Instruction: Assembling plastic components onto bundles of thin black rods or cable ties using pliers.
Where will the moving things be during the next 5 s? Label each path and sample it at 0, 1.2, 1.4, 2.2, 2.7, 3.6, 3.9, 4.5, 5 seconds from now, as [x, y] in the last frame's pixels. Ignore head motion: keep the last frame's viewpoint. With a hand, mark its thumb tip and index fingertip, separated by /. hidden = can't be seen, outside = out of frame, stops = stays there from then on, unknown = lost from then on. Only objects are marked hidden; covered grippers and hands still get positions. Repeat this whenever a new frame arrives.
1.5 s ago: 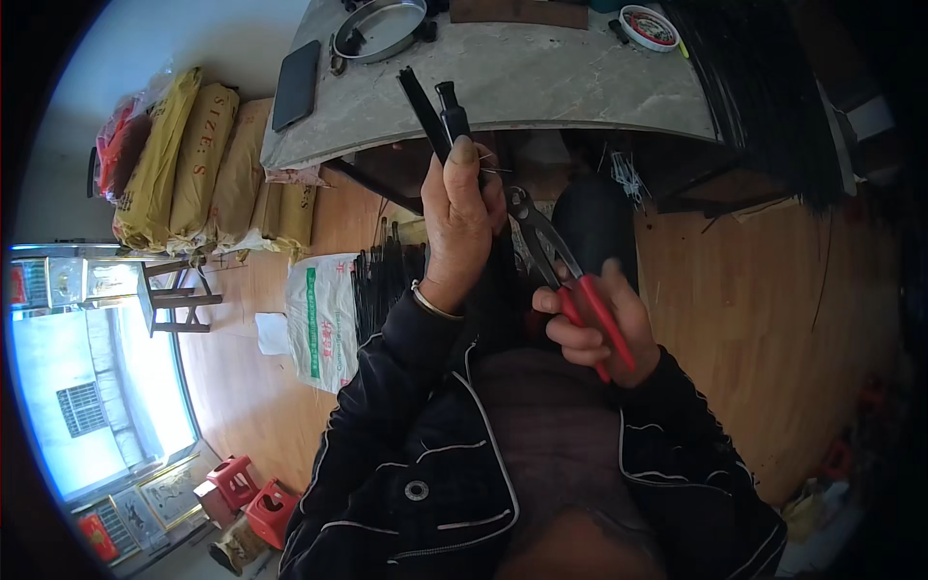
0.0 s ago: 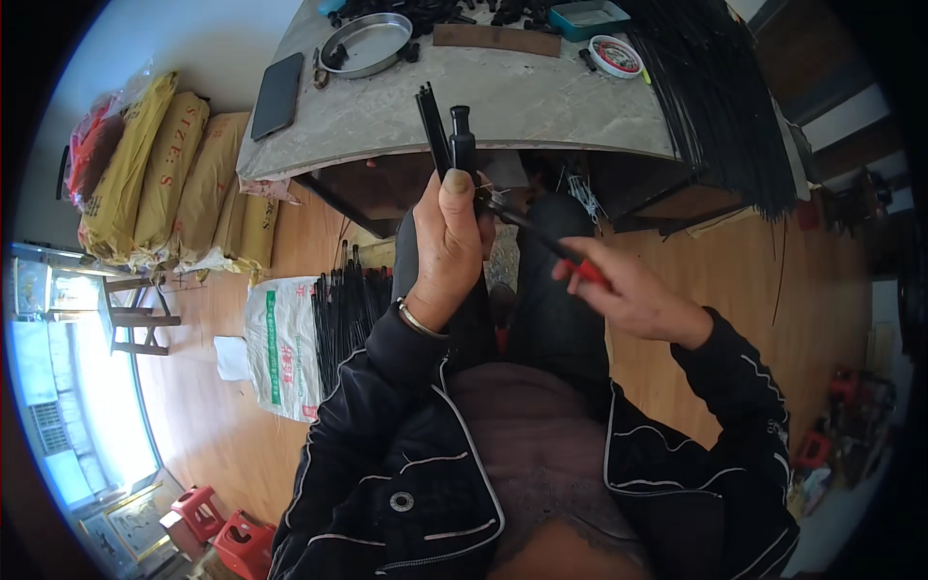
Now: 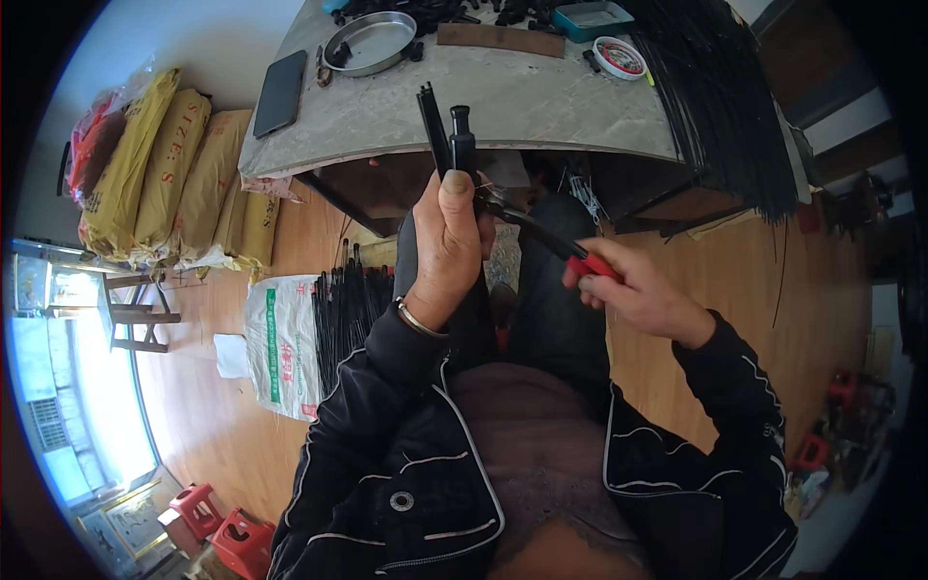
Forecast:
red-handled end-cutting pliers: [576, 258] [561, 280] [558, 284] [563, 274] [582, 267] [590, 276] [578, 277] [598, 240] [603, 202]
bundle of thin black rods with plastic fitting: [463, 210] [458, 212] [463, 213] [459, 207] [470, 210] [483, 213] [477, 212] [490, 211] [481, 211]
left hand: [454, 170]/[485, 190] [450, 165]/[481, 189] [450, 168]/[491, 197] [440, 162]/[484, 192] [453, 162]/[499, 194] [473, 166]/[508, 197] [466, 163]/[503, 196] [489, 160]/[512, 192] [487, 156]/[509, 188]
right hand: [588, 277]/[574, 255] [562, 312]/[552, 317] [572, 304]/[549, 338] [557, 294]/[550, 311] [579, 293]/[578, 305] [574, 295]/[591, 317] [563, 292]/[582, 316] [606, 267]/[621, 253] [636, 210]/[645, 190]

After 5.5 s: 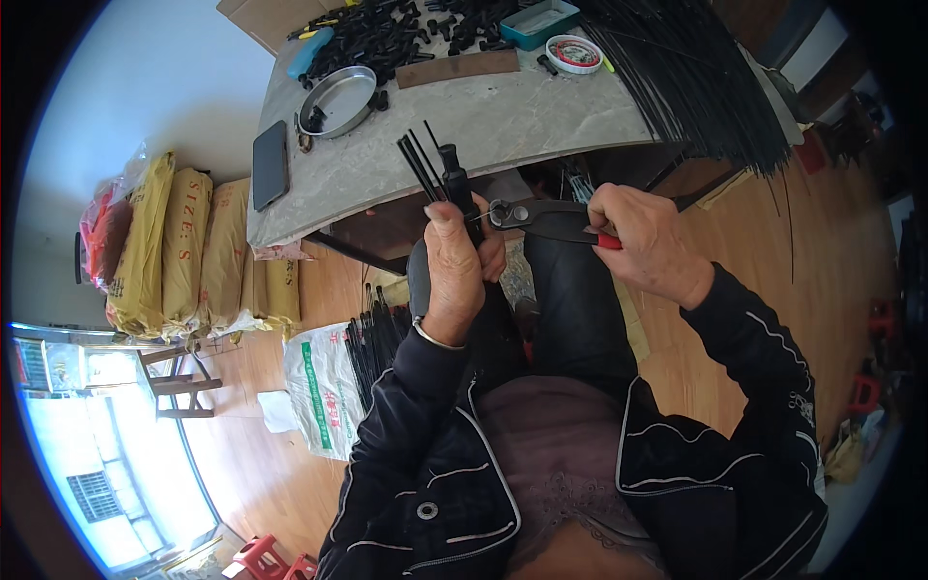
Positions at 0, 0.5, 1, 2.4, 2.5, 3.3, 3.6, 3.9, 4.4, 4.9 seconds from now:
red-handled end-cutting pliers: [579, 225] [582, 233] [573, 266] [584, 260] [577, 292] [587, 302] [568, 323] [582, 304] [582, 298] [570, 303]
bundle of thin black rods with plastic fitting: [465, 238] [468, 241] [473, 241] [463, 248] [466, 249] [481, 261] [473, 263] [476, 254] stops
left hand: [428, 200]/[484, 216] [471, 185]/[482, 217] [468, 187]/[481, 212] [442, 200]/[484, 225] [446, 200]/[489, 225] [483, 221]/[501, 227] [469, 217]/[494, 229] [462, 210]/[515, 235] [459, 207]/[507, 233] [461, 193]/[508, 225]
right hand: [604, 238]/[609, 219] [607, 251]/[601, 226] [573, 287]/[585, 256] [608, 283]/[597, 264] [597, 310]/[590, 315] [604, 355]/[604, 341] [573, 354]/[556, 366] [578, 324]/[550, 322] [578, 316]/[555, 325] [550, 308]/[561, 355]

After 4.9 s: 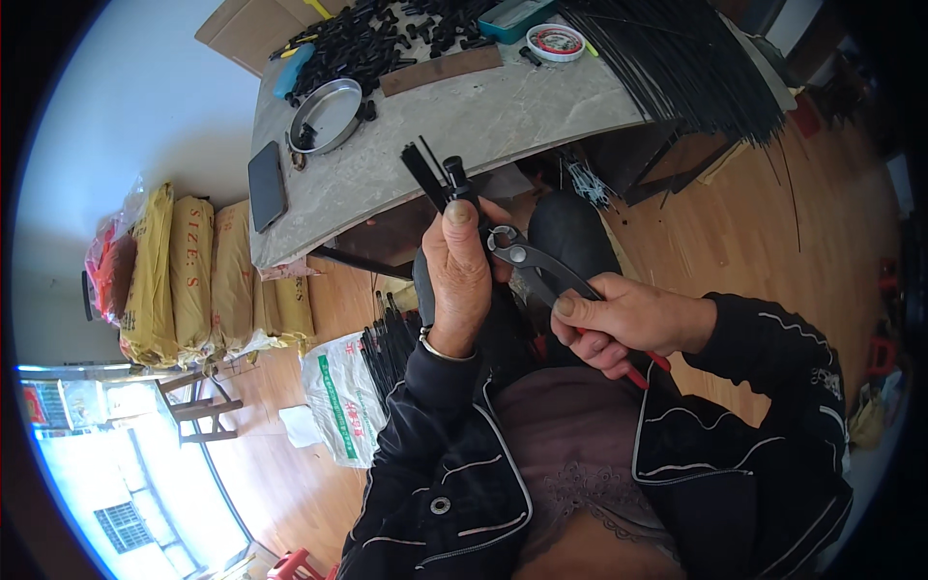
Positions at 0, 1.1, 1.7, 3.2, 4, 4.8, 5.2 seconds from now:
red-handled end-cutting pliers: [574, 296] [549, 35] [557, 31] [465, 207] [495, 208] stops
bundle of thin black rods with plastic fitting: [473, 249] [464, 214] [468, 224] [453, 274] [445, 249] stops
left hand: [452, 198]/[505, 224] [434, 172]/[482, 192] [437, 178]/[484, 198] [416, 233]/[448, 216] [406, 212]/[454, 193] stops
right hand: [554, 303]/[569, 349] [551, 45]/[564, 39] [561, 44]/[570, 39] [440, 203]/[456, 187] [462, 218]/[461, 226] stops

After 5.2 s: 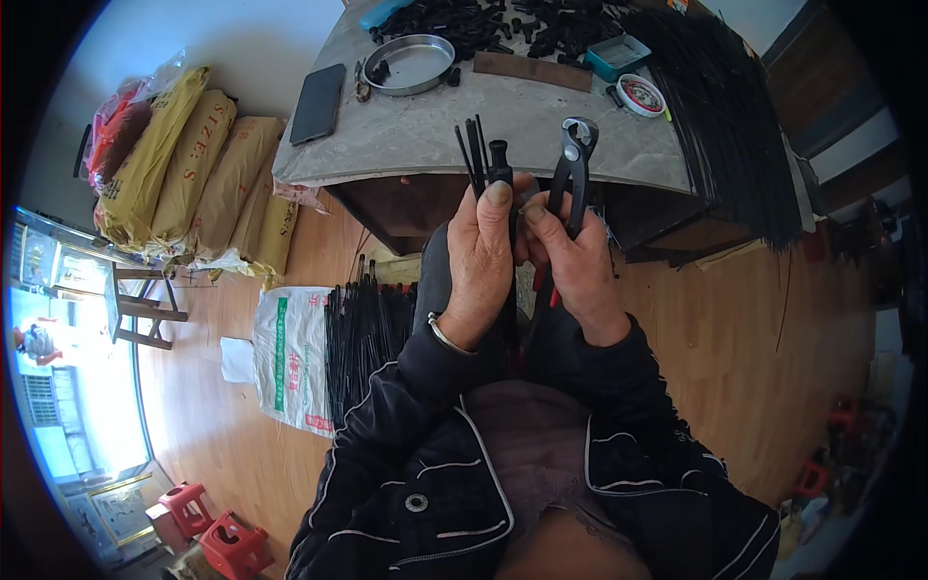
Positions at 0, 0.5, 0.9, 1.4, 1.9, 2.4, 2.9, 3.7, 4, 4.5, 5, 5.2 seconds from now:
red-handled end-cutting pliers: [566, 210] [569, 213] [568, 213] [567, 214] [575, 208] [597, 295] [605, 311] [613, 285] [622, 281] [574, 158] [583, 137] [583, 137]
bundle of thin black rods with plastic fitting: [502, 232] [504, 233] [504, 234] [503, 237] [508, 236] [522, 232] [522, 232] [506, 224] [519, 222] [503, 225] [398, 155] [489, 224]
left hand: [494, 180]/[526, 186] [503, 184]/[527, 188] [501, 183]/[528, 188] [504, 184]/[529, 190] [508, 185]/[545, 201] [517, 173]/[554, 224] [516, 173]/[556, 224] [489, 165]/[538, 212] [503, 166]/[549, 217] [512, 147]/[506, 167] [229, 47]/[249, 80] [268, 117]/[293, 141]
right hand: [531, 209]/[523, 217] [537, 207]/[527, 218] [537, 206]/[527, 218] [536, 207]/[527, 216] [537, 208]/[532, 215] [577, 300]/[568, 298] [586, 303]/[560, 300] [586, 290]/[586, 291] [591, 289]/[590, 293] [554, 177]/[576, 162] [523, 246]/[522, 235] [612, 304]/[586, 251]

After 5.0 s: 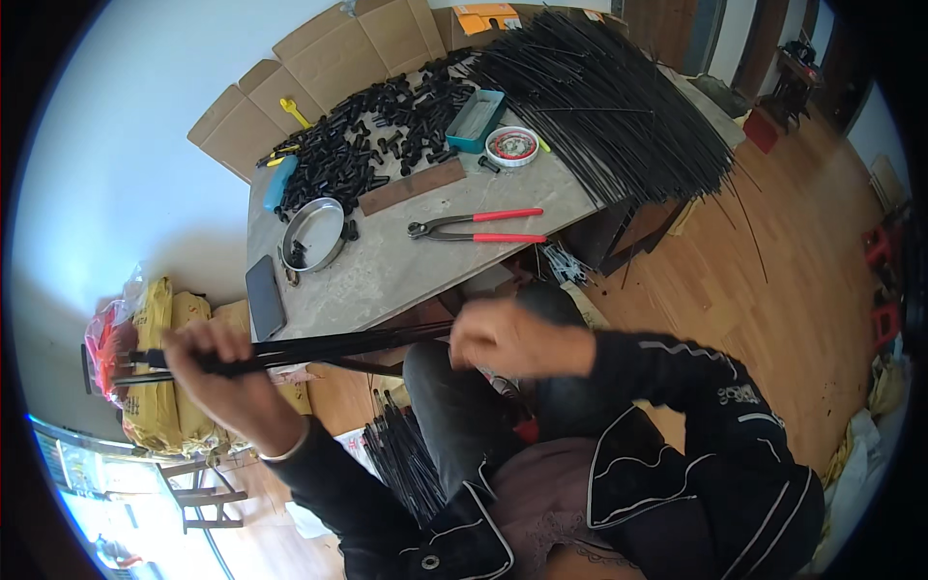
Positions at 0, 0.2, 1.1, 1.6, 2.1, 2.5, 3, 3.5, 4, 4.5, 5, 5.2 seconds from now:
bundle of thin black rods with plastic fitting: [326, 347] [433, 349] [469, 362] [478, 371] [471, 331] [468, 332] [466, 324] [472, 333] [474, 340] [473, 338] [477, 329] [479, 330]
small black plastic cap: hidden hidden hidden hidden hidden hidden [333, 228] [440, 291] [440, 302] [447, 297] [449, 289] [457, 291]
left hand: [174, 324]/[201, 341] [230, 344]/[257, 355] [449, 330]/[453, 313] [434, 323]/[455, 340] [441, 294]/[458, 304] [314, 236]/[308, 229] [336, 225]/[336, 226] [424, 275]/[447, 279] [423, 282]/[438, 286] [441, 288]/[444, 279] [456, 300]/[452, 274] [463, 305]/[459, 278]
right hand: [468, 353]/[463, 344] [550, 375]/[517, 335] [468, 356]/[477, 341] [471, 358]/[473, 352] [465, 332]/[463, 325] [460, 330]/[463, 324] [462, 329]/[464, 324] [461, 333]/[462, 331] [461, 337]/[464, 336] [460, 336]/[469, 333] [474, 315]/[473, 322] [477, 314]/[481, 319]

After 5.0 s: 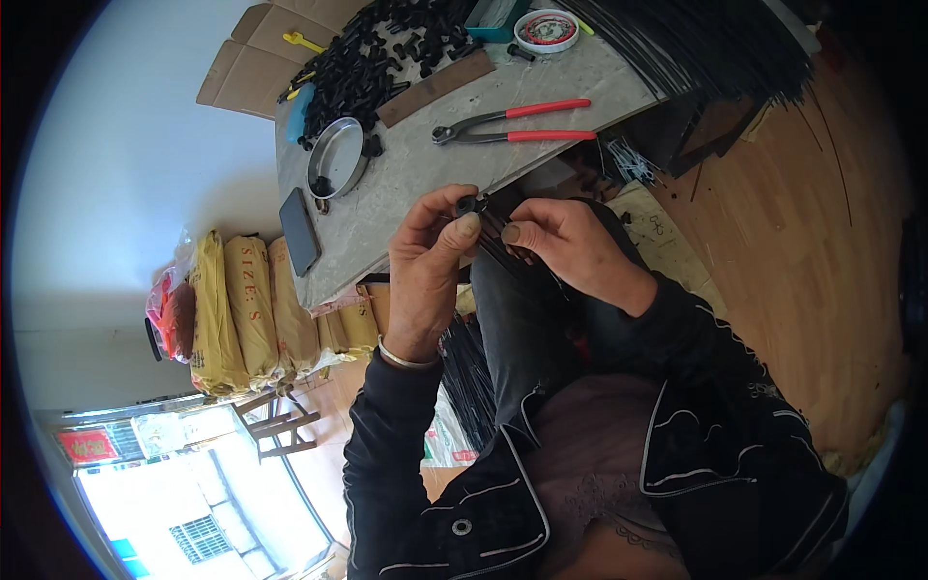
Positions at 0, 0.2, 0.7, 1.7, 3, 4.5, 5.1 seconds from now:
red-handled end-cutting pliers: [509, 125] [509, 125] [509, 125] [509, 125] [509, 125] [489, 106] [531, 224]
bundle of thin black rods with plastic fitting: [510, 249] [512, 250] [538, 289] [516, 268] [475, 293] [462, 308] [476, 319]
small black plastic cap: [467, 207] [476, 209] [506, 261] [469, 201] [426, 247] [434, 274] [440, 271]
left hand: [475, 220]/[470, 189] [484, 226]/[478, 193] [502, 286]/[511, 238] [487, 203]/[465, 187] [384, 257]/[456, 242] [390, 266]/[463, 260] [391, 265]/[463, 255]
right hand: [504, 234]/[507, 240] [508, 232]/[515, 237] [527, 278]/[525, 277] [508, 232]/[521, 231] [464, 247]/[467, 208] [522, 137]/[534, 126] [578, 214]/[550, 204]

